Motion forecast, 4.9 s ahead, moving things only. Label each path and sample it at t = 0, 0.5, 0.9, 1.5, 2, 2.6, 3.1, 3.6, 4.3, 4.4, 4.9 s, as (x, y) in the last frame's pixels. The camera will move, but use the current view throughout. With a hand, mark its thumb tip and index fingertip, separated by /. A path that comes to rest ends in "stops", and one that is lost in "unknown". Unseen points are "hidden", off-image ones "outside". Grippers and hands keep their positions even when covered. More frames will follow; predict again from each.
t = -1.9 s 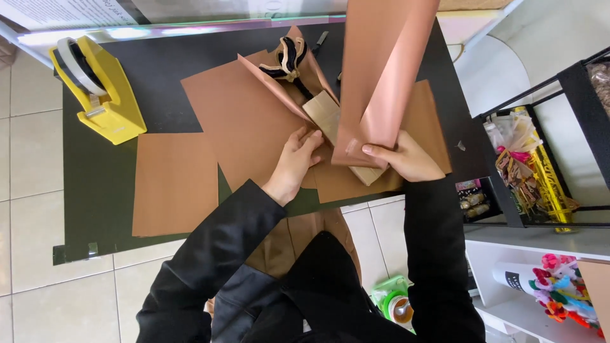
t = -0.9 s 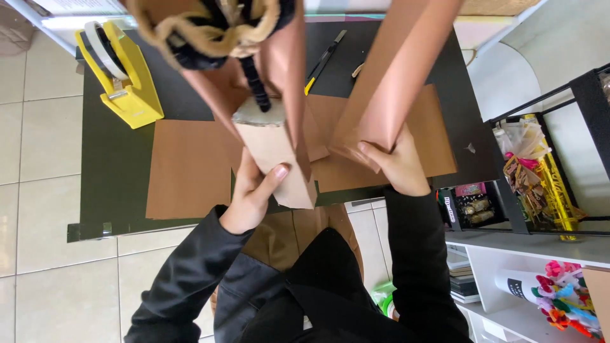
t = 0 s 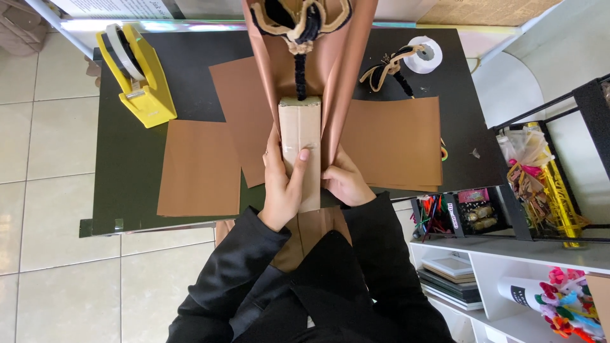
black flower bouquet on cardboard base with copper wrap: (300, 107) (297, 116) (284, 119) (277, 116) (285, 116) (270, 115) (259, 115) (249, 120) (235, 144) (250, 139) (269, 136)
folded copper wrapping paper sheet: (348, 76) (352, 77) (346, 72) (347, 84) (357, 74) (329, 84) (329, 78) (316, 75) (319, 80) (305, 81) (314, 89)
left hand: (303, 152)/(275, 118) (298, 154)/(273, 125) (286, 157)/(263, 129) (275, 158)/(259, 124) (292, 160)/(236, 110) (279, 150)/(256, 119) (274, 158)/(241, 125) (269, 163)/(240, 126) (236, 164)/(225, 134) (247, 159)/(237, 129) (254, 159)/(238, 123)
right hand: (321, 175)/(315, 132) (305, 167)/(322, 130) (324, 167)/(327, 138) (297, 183)/(316, 148) (296, 187)/(310, 144) (279, 180)/(299, 144) (305, 166)/(307, 136) (305, 162)/(312, 133) (308, 154)/(313, 133) (301, 164)/(309, 131) (311, 173)/(312, 139)

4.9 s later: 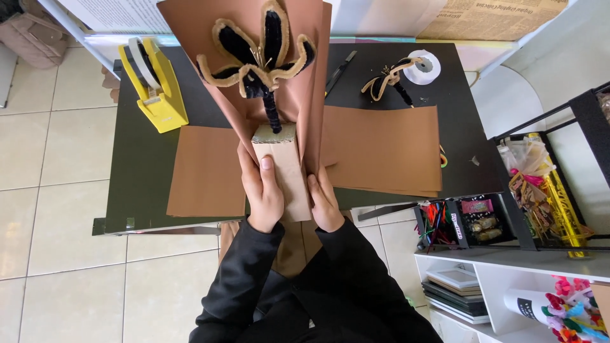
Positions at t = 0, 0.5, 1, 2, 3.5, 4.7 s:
black flower bouquet on cardboard base with copper wrap: (274, 137) (273, 138) (284, 138) (270, 132) (276, 120) (288, 128)
folded copper wrapping paper sheet: (317, 95) (319, 98) (335, 100) (312, 86) (332, 95) (348, 108)
left hand: (260, 158)/(246, 125) (260, 165)/(249, 136) (300, 165)/(231, 117) (283, 176)/(266, 139) (292, 177)/(261, 149) (283, 174)/(272, 144)
right hand: (314, 174)/(315, 142) (310, 189)/(309, 150) (290, 204)/(310, 153) (316, 168)/(307, 150) (312, 170)/(307, 145) (301, 181)/(319, 150)

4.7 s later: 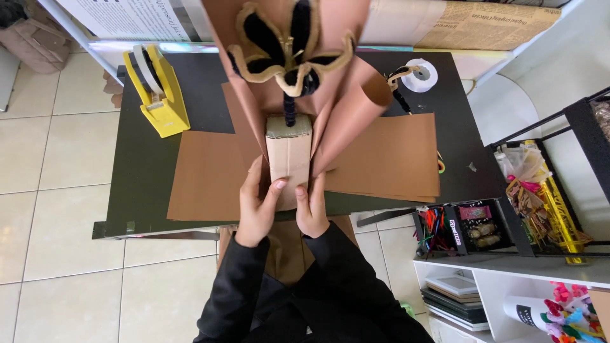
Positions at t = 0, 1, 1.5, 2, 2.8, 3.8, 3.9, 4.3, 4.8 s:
black flower bouquet on cardboard base with copper wrap: (289, 133) (284, 126) (281, 123) (258, 111) (250, 118) (294, 111) (295, 111) (293, 111) (268, 109)
folded copper wrapping paper sheet: (348, 114) (337, 112) (333, 107) (279, 104) (269, 114) (349, 97) (350, 96) (348, 98) (304, 93)
left hand: (283, 178)/(272, 149) (272, 181)/(259, 158) (274, 180)/(259, 158) (264, 164)/(258, 144) (304, 170)/(267, 145) (313, 165)/(272, 151) (313, 164)/(271, 151) (311, 164)/(272, 150) (297, 161)/(259, 148)
right hand: (300, 185)/(319, 154) (289, 178)/(305, 147) (294, 182)/(305, 156) (284, 189)/(301, 165) (281, 190)/(293, 185) (300, 184)/(312, 183) (301, 185)/(313, 183) (298, 186)/(311, 181) (283, 189)/(299, 179)

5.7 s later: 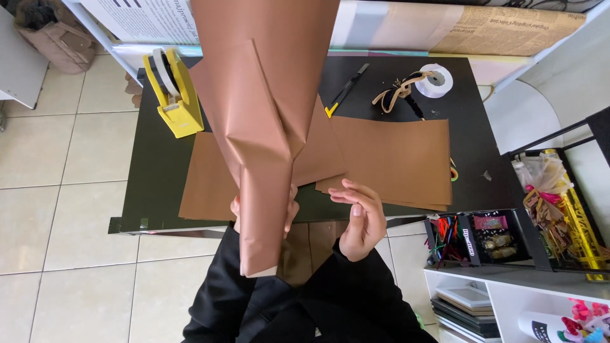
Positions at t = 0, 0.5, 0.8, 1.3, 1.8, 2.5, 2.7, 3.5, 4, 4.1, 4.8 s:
black flower bouquet on cardboard base with copper wrap: (265, 133) (272, 126) (289, 126) (290, 119) (294, 121) (285, 123) (285, 123) (288, 127) (291, 130) (292, 131) (297, 135)
folded copper wrapping paper sheet: (210, 100) (221, 102) (251, 108) (335, 108) (349, 106) (336, 108) (334, 109) (345, 102) (337, 99) (338, 100) (333, 109)
left hand: (236, 186)/(287, 188) (242, 187)/(293, 190) (275, 185)/(289, 181) (310, 166)/(275, 156) (312, 166)/(276, 160) (306, 168)/(271, 163) (306, 168)/(271, 162) (300, 181)/(277, 147) (307, 193)/(278, 143) (307, 193)/(269, 139) (304, 191)/(289, 159)
right hand: (361, 206)/(345, 195) (350, 195)/(335, 188) (349, 187)/(335, 180) (310, 183)/(313, 156) (306, 184)/(314, 158) (302, 183)/(309, 161) (301, 183)/(310, 160) (330, 161)/(325, 142) (328, 161)/(318, 154) (329, 161)/(319, 156) (331, 162)/(317, 151)

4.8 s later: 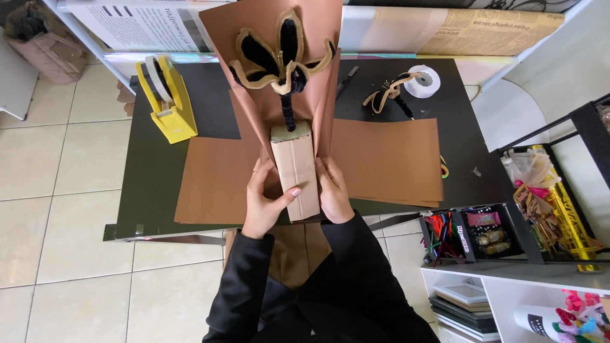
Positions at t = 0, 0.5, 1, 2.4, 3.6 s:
black flower bouquet on cardboard base with copper wrap: (291, 135) (284, 156) (279, 165) (293, 126) (279, 127)
folded copper wrapping paper sheet: (326, 110) (335, 118) (327, 131) (341, 105) (326, 107)
left hand: (299, 190)/(284, 159) (290, 202)/(272, 177) (288, 214)/(275, 193) (294, 182)/(273, 153) (290, 179)/(263, 157)
right hand: (326, 162)/(312, 151) (295, 201)/(322, 138) (300, 212)/(319, 152) (319, 172)/(330, 148) (300, 177)/(297, 155)

